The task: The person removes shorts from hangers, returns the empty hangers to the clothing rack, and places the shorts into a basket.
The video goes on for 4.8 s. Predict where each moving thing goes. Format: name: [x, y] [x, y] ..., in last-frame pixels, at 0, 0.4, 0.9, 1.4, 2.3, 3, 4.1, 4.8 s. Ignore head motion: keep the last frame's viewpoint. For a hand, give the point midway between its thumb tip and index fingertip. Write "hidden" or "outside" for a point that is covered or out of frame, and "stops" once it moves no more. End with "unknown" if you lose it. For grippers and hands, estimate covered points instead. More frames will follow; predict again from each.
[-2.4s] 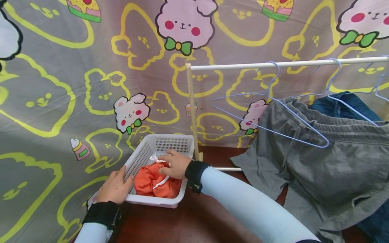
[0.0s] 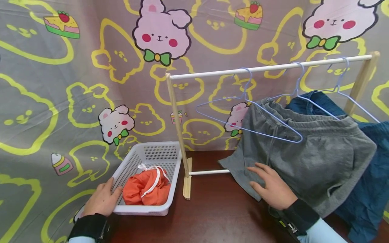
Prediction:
left hand: [114, 183] [114, 183] [113, 183] [123, 173] [166, 133] [172, 112] [178, 112] [178, 113]
right hand: [249, 176] [255, 177] [254, 176] [254, 175] [258, 178] [260, 179] [261, 175] [269, 168]

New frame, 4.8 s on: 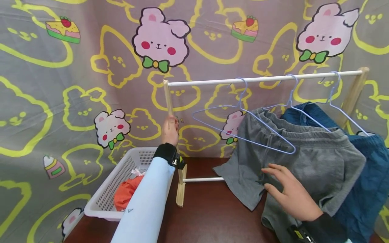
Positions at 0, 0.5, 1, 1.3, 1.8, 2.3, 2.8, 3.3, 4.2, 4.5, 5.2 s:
gray shorts: [294, 166] [294, 166] [294, 166] [294, 166] [292, 166] [292, 165] [288, 160] [285, 159] [282, 174] [280, 178] [273, 182]
light blue wire hanger: [292, 113] [292, 113] [292, 113] [292, 113] [291, 113] [292, 112] [290, 105] [291, 107] [271, 132] [264, 138] [255, 148]
right hand: [262, 177] [290, 151] [323, 125] [326, 126] [328, 132] [332, 128] [333, 122] [334, 124] [314, 145] [307, 149] [301, 151]

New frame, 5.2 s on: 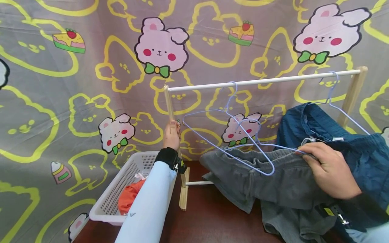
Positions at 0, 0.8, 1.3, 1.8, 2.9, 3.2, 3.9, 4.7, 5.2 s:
gray shorts: [274, 185] [261, 191] [259, 191] [260, 190] [259, 194] [258, 195] [255, 199] [254, 194] [250, 195]
light blue wire hanger: [255, 150] [245, 158] [244, 158] [248, 157] [247, 160] [244, 160] [236, 163] [230, 156] [230, 153]
left hand: [176, 123] [176, 122] [176, 123] [186, 135] [208, 171] [209, 171] [213, 169] [204, 163] [203, 159]
right hand: [302, 153] [283, 161] [281, 161] [285, 161] [286, 164] [283, 164] [274, 166] [289, 166] [294, 166]

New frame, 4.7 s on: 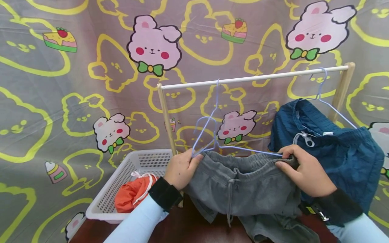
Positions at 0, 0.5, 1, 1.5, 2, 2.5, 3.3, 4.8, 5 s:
gray shorts: [246, 189] [243, 190] [242, 194] [240, 195] [239, 197] [237, 200] [234, 205] [232, 214] [230, 214]
light blue wire hanger: [224, 153] [223, 150] [224, 153] [225, 154] [226, 156] [227, 159] [228, 159] [261, 147] [265, 143]
left hand: [197, 160] [197, 156] [195, 160] [197, 161] [198, 162] [198, 164] [198, 165] [192, 172] [191, 171]
right hand: [280, 161] [285, 162] [276, 166] [274, 161] [276, 159] [278, 164] [287, 161] [325, 151] [332, 148]

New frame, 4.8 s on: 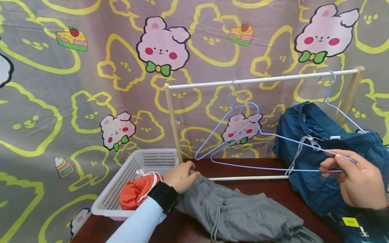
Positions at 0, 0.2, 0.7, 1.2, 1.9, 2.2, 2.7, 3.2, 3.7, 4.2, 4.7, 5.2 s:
light blue wire hanger: [267, 147] [272, 144] [290, 131] [299, 118] [284, 114] [276, 113] [269, 119] [255, 122] stops
left hand: [197, 171] [196, 170] [197, 167] [196, 167] [196, 167] [196, 168] [196, 168] [194, 167] [189, 166] [176, 166] [152, 170] [133, 173]
right hand: [333, 153] [340, 150] [353, 148] [358, 142] [318, 138] [301, 141] [279, 152] [279, 160] [274, 164] [270, 168] [267, 171] [264, 173]

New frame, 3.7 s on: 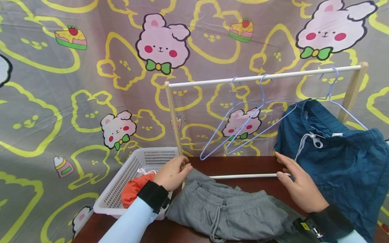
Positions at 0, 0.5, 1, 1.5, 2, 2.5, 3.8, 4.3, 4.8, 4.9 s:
gray shorts: [232, 212] [232, 212] [232, 212] [232, 212] [232, 212] [232, 212] [232, 212] [212, 208] stops
left hand: [190, 165] [177, 164] [153, 169] [134, 172] [118, 181] [115, 183] unknown
right hand: [275, 162] [272, 166] [268, 169] [266, 171] [261, 176] [249, 182] [212, 203] [216, 213] [213, 207] [212, 206]

